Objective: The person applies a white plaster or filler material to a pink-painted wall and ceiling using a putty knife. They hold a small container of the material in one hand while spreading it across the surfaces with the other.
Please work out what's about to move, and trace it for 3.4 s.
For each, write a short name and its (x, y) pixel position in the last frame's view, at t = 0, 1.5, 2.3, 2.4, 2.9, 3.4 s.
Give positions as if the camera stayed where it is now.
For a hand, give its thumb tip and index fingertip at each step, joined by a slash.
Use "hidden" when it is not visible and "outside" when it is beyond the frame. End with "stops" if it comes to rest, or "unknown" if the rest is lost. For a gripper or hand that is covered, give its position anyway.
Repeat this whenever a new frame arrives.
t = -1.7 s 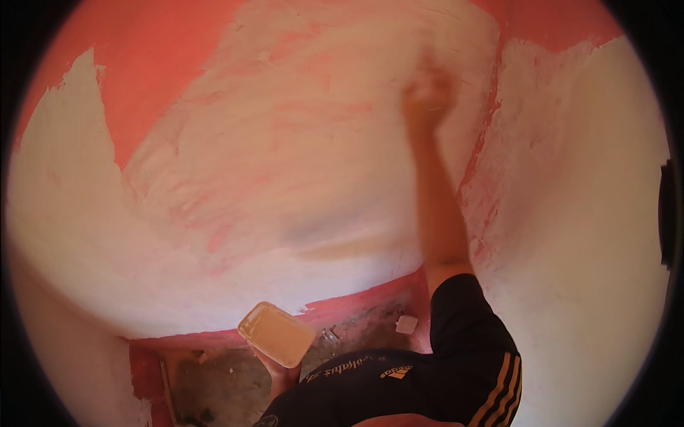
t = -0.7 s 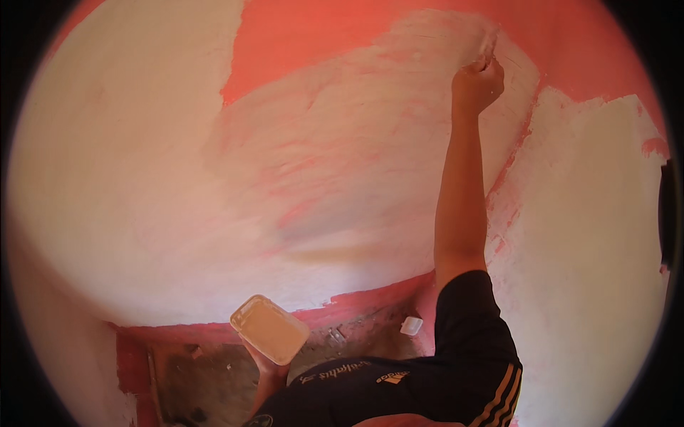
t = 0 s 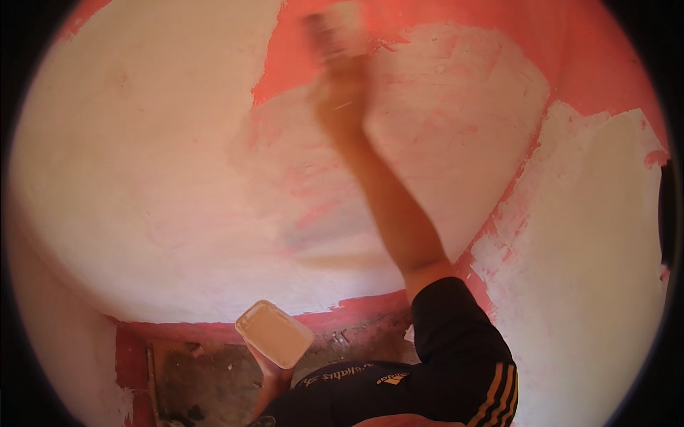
rectangular plastic tub of plaster: (274, 334) (292, 333) (416, 273) (431, 269) (475, 252) (486, 256)
plaster-smeared red putty knife: (333, 32) (331, 230) (457, 243) (469, 238) (483, 249) (488, 248)
left hand: (248, 330)/(266, 314) (259, 337)/(277, 312) (393, 279)/(411, 259) (409, 274)/(423, 255) (459, 253)/(473, 241) (472, 250)/(483, 244)
right hand: (331, 68)/(330, 40) (345, 245)/(347, 224) (471, 252)/(469, 239) (480, 248)/(480, 232) (492, 249)/(486, 238) (499, 246)/(492, 238)

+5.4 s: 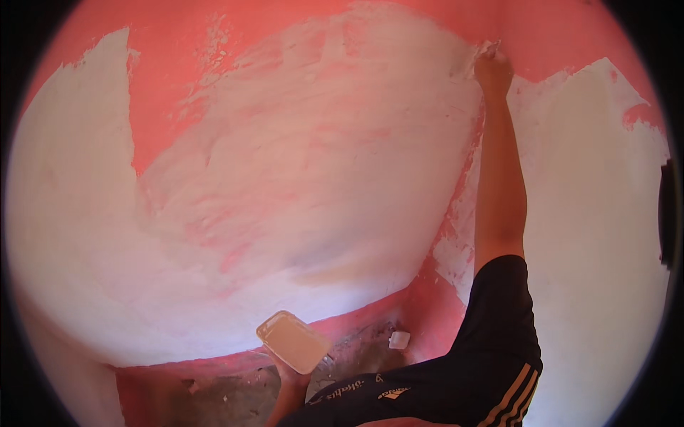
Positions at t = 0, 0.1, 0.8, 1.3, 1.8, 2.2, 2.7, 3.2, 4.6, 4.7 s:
rectangular plastic tub of plaster: (293, 342) (299, 341) (257, 368) (199, 386) (166, 391) (157, 392) (154, 388) (145, 385) (146, 396) (145, 397)
plaster-smeared red putty knife: (489, 49) (464, 42) (191, 47) (179, 29) (97, 65) (36, 179) (35, 201) (33, 194) (40, 164) (30, 206)
left hand: (266, 340)/(287, 321) (272, 341)/(291, 322) (228, 366)/(248, 347) (177, 383)/(191, 369) (148, 391)/(159, 376) (141, 392)/(150, 378) (141, 393)/(145, 377) (134, 392)/(136, 376) (133, 399)/(136, 384) (133, 401)/(136, 385)
right hand: (471, 36)/(465, 33) (446, 39)/(448, 34) (180, 80)/(178, 62) (153, 49)/(171, 50) (96, 98)/(105, 90) (50, 199)/(47, 185) (50, 219)/(45, 204) (43, 211)/(42, 197) (45, 183)/(48, 175) (39, 211)/(39, 203)

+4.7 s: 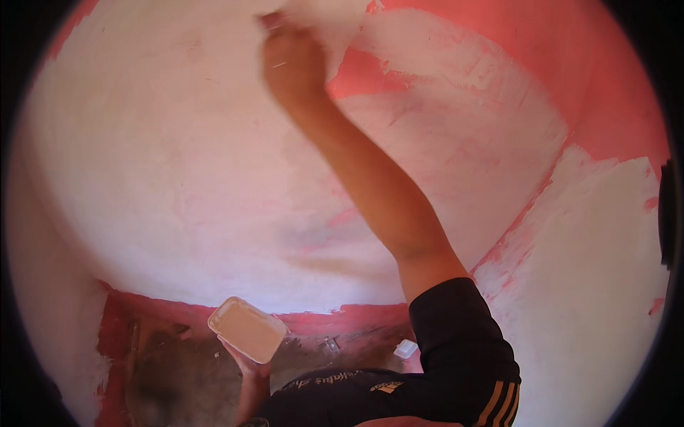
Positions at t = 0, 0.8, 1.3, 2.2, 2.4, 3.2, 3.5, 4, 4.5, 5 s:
rectangular plastic tub of plaster: (247, 330) (236, 343) (223, 356) (230, 357) (234, 353) (239, 352) (236, 360) (237, 369) (247, 363) (224, 363)
plaster-smeared red putty knife: (276, 21) outside outside (341, 0) (233, 28) (249, 34) (333, 17) (255, 33) (306, 50) (349, 73)
left hand: (221, 334)/(236, 312) (211, 348)/(224, 326) (200, 361)/(209, 341) (207, 361)/(214, 342) (210, 358)/(218, 340) (215, 360)/(224, 336) (212, 365)/(220, 344) (214, 376)/(223, 353) (220, 371)/(230, 349) (202, 371)/(211, 345)
right hand: (296, 38)/(297, 31) outside outside (327, 17)/outside (273, 50)/(260, 38) (295, 52)/(294, 24) (329, 34)/(341, 13) (294, 53)/(289, 35) (328, 74)/(324, 50) (348, 112)/(348, 74)

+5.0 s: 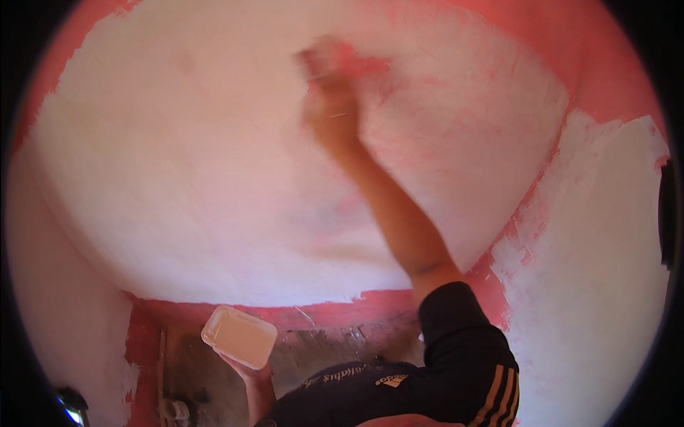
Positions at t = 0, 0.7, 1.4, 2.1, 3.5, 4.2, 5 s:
rectangular plastic tub of plaster: (239, 336) (273, 318) (254, 343) (254, 343) (250, 344) (260, 337) (440, 242)
plaster-smeared red putty knife: (318, 61) (267, 101) (328, 80) (279, 108) (389, 104) (412, 89) (575, 128)
left hand: (219, 344)/(228, 320) (249, 327)/(261, 304) (234, 354)/(236, 334) (231, 350)/(237, 331) (228, 349)/(235, 330) (238, 343)/(246, 322) (434, 249)/(436, 237)
right hand: (324, 94)/(317, 61) (294, 119)/(287, 103) (313, 106)/(310, 92) (293, 140)/(289, 137) (367, 122)/(360, 101) (393, 99)/(398, 77) (574, 130)/(578, 130)

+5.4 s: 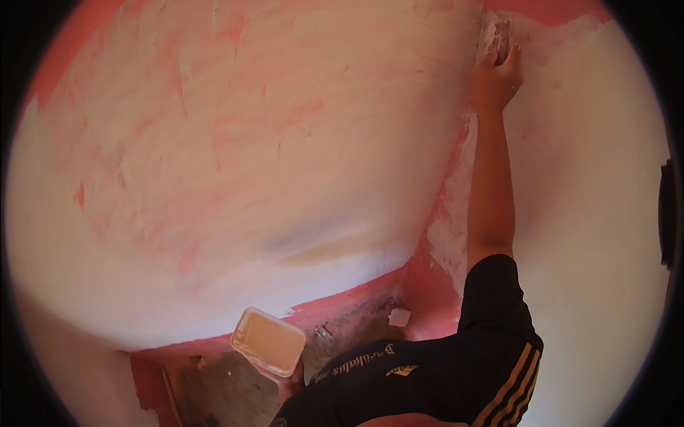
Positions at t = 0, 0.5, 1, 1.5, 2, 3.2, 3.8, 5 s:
rectangular plastic tub of plaster: (268, 342) (295, 347) (204, 375) (117, 381) (113, 377) (113, 387) (115, 385) (118, 398)
plaster-smeared red putty knife: (496, 41) (440, 63) (116, 187) (64, 253) (49, 287) (52, 291) (74, 312) (62, 317)
left hand: (251, 354)/(259, 333) (275, 362)/(279, 340) (186, 382)/(190, 364) (109, 383)/(110, 371) (105, 379)/(106, 369) (107, 390)/(107, 380) (108, 387)/(109, 376) (111, 400)/(111, 390)
right hand: (491, 47)/(501, 42) (443, 65)/(448, 53) (141, 208)/(110, 194) (65, 253)/(59, 240) (57, 291)/(55, 287) (58, 299)/(51, 293) (75, 313)/(68, 307) (71, 319)/(63, 312)

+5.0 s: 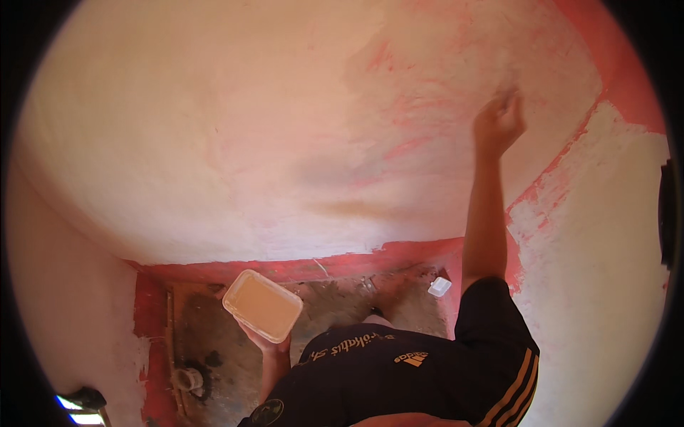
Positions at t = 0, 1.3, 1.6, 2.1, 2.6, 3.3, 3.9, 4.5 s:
rectangular plastic tub of plaster: (263, 305) (268, 303) (288, 292) (384, 243) (493, 212) (504, 199) (388, 216) (316, 229)
plaster-smeared red putty knife: (510, 88) (457, 59) (343, 134) (533, 98) (596, 133) (589, 125) (544, 107) (432, 143)
left hand: (236, 313)/(248, 289) (241, 311)/(252, 291) (263, 300)/(276, 281) (368, 256)/(375, 236) (488, 212)/(487, 202) (499, 200)/(499, 190) (367, 216)/(378, 201) (293, 232)/(309, 217)
right hand: (488, 97)/(495, 83) (460, 74)/(465, 65) (381, 130)/(379, 119) (531, 111)/(535, 100) (593, 135)/(594, 134) (585, 129)/(585, 128) (535, 111)/(535, 110) (437, 159)/(437, 158)

